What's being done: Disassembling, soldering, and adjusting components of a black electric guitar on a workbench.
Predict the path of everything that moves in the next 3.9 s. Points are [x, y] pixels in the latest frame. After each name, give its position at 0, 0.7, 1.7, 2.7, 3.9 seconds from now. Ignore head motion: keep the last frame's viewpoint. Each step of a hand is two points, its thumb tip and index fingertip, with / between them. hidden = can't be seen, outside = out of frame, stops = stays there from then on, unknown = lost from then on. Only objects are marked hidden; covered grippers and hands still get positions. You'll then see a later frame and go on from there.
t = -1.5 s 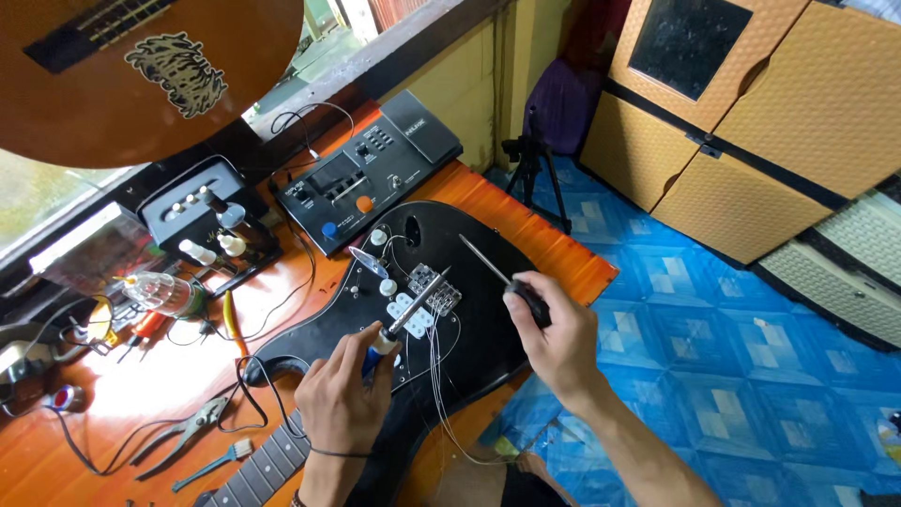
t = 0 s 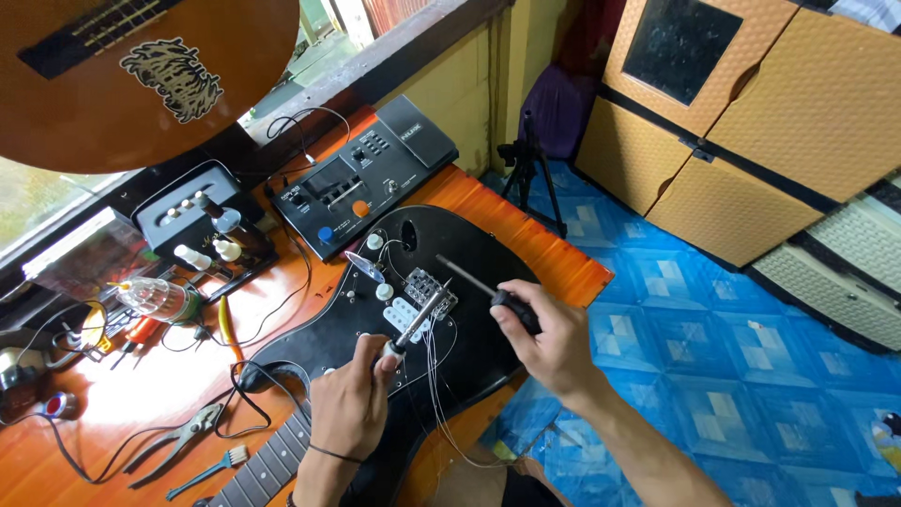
blue-handled soldering iron: [405, 338] [408, 339] [407, 341] [395, 351] [381, 345]
black-handled screwdriver: [491, 292] [489, 308] [494, 283] [474, 292] [512, 273]
left hand: [393, 358]/[385, 351] [383, 356]/[391, 368] [394, 357]/[400, 367] [380, 354]/[398, 386] [367, 345]/[379, 388]
right hand: [494, 314]/[499, 291] [493, 324]/[496, 299] [494, 304]/[502, 280] [479, 318]/[482, 295] [510, 288]/[513, 268]

